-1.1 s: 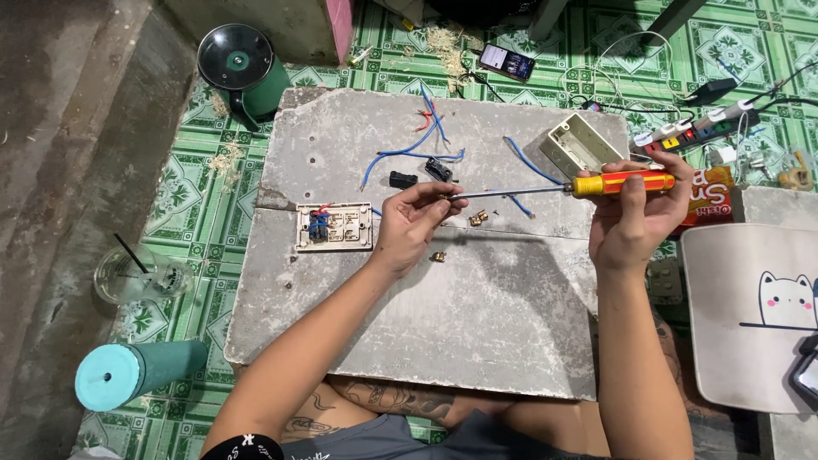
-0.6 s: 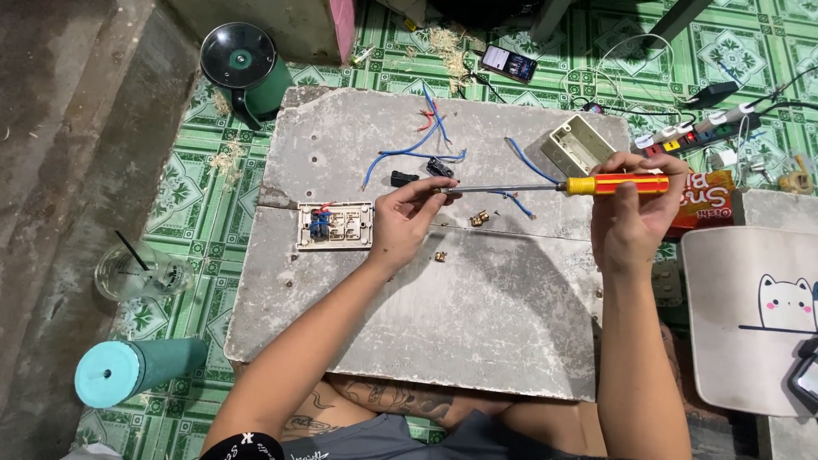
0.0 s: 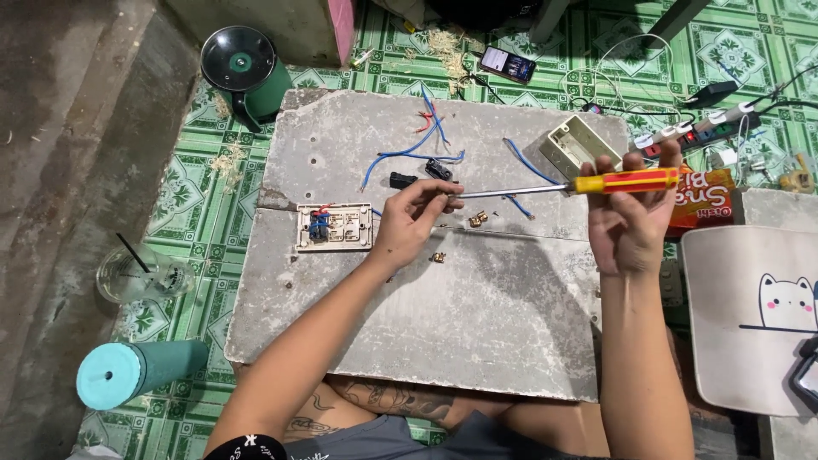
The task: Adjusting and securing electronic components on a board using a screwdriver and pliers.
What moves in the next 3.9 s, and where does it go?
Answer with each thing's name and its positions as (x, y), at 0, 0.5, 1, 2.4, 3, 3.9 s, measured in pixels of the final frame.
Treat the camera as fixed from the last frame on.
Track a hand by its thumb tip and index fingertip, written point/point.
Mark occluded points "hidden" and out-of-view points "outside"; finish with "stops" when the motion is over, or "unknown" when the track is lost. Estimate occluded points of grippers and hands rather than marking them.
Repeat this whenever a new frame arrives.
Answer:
red and yellow screwdriver: (571, 187) (537, 260) (521, 276) (518, 276) (512, 278) (507, 279)
small brass terminal: (451, 197) (467, 212) (476, 225) (475, 218) (466, 219) (465, 219)
left hand: (446, 197)/(457, 188) (465, 211)/(469, 208) (478, 225)/(473, 221) (471, 220)/(471, 215) (463, 215)/(459, 219) (461, 212)/(449, 226)
right hand: (615, 193)/(669, 140) (520, 206)/(513, 180) (480, 226)/(474, 212) (483, 220)/(482, 200) (475, 224)/(477, 204) (472, 224)/(472, 205)

